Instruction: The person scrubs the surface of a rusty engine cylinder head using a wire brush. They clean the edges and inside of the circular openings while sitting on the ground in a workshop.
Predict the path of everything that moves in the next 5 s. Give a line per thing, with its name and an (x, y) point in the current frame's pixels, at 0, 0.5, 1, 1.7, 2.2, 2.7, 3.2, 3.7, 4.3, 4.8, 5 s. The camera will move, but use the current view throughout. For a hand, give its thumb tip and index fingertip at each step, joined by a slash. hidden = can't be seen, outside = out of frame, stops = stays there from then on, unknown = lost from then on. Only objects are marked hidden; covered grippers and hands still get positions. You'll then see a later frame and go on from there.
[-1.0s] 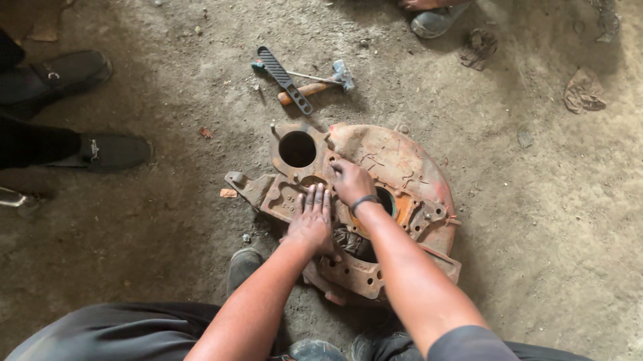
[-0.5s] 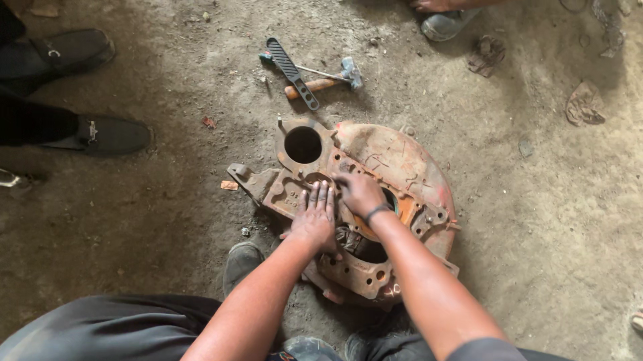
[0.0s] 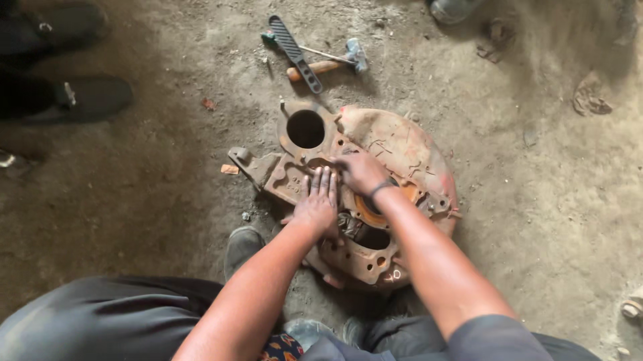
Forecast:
small dark scrubbing tool: (337, 164) (327, 164) (338, 165) (334, 142) (334, 133) (332, 145) (330, 154) (329, 142) (328, 124) (349, 181) (361, 206)
left hand: (341, 249)/(331, 176) (341, 250)/(329, 177) (337, 250)/(326, 176) (339, 250)/(328, 179) (339, 250)/(328, 177) (337, 247)/(327, 180) (337, 246)/(327, 182) (340, 245)/(327, 176) (338, 245)/(327, 173) (343, 247)/(332, 173) (349, 238)/(339, 181)
right hand: (341, 173)/(330, 164) (332, 169)/(321, 162) (339, 170)/(333, 164) (333, 147)/(331, 141) (332, 140)/(333, 134) (333, 150)/(329, 143) (333, 152)/(328, 143) (332, 147)/(325, 137) (331, 130)/(325, 120) (353, 186)/(347, 176) (367, 212)/(359, 200)

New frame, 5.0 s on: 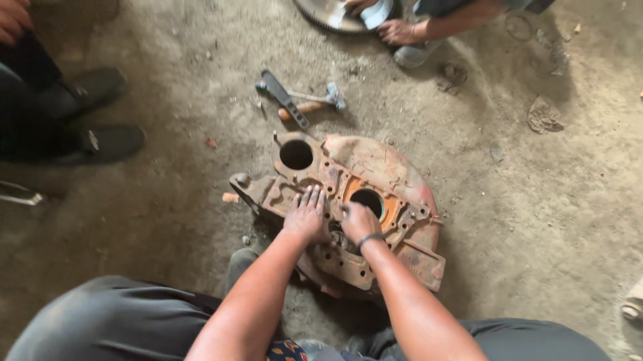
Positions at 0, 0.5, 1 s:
small dark scrubbing tool: (343, 209) (340, 228) (333, 212)
left hand: (333, 238)/(322, 186) (319, 237)/(305, 184) (322, 229)/(310, 176)
right hand: (348, 213)/(341, 204) (345, 234)/(339, 223) (338, 218)/(332, 209)

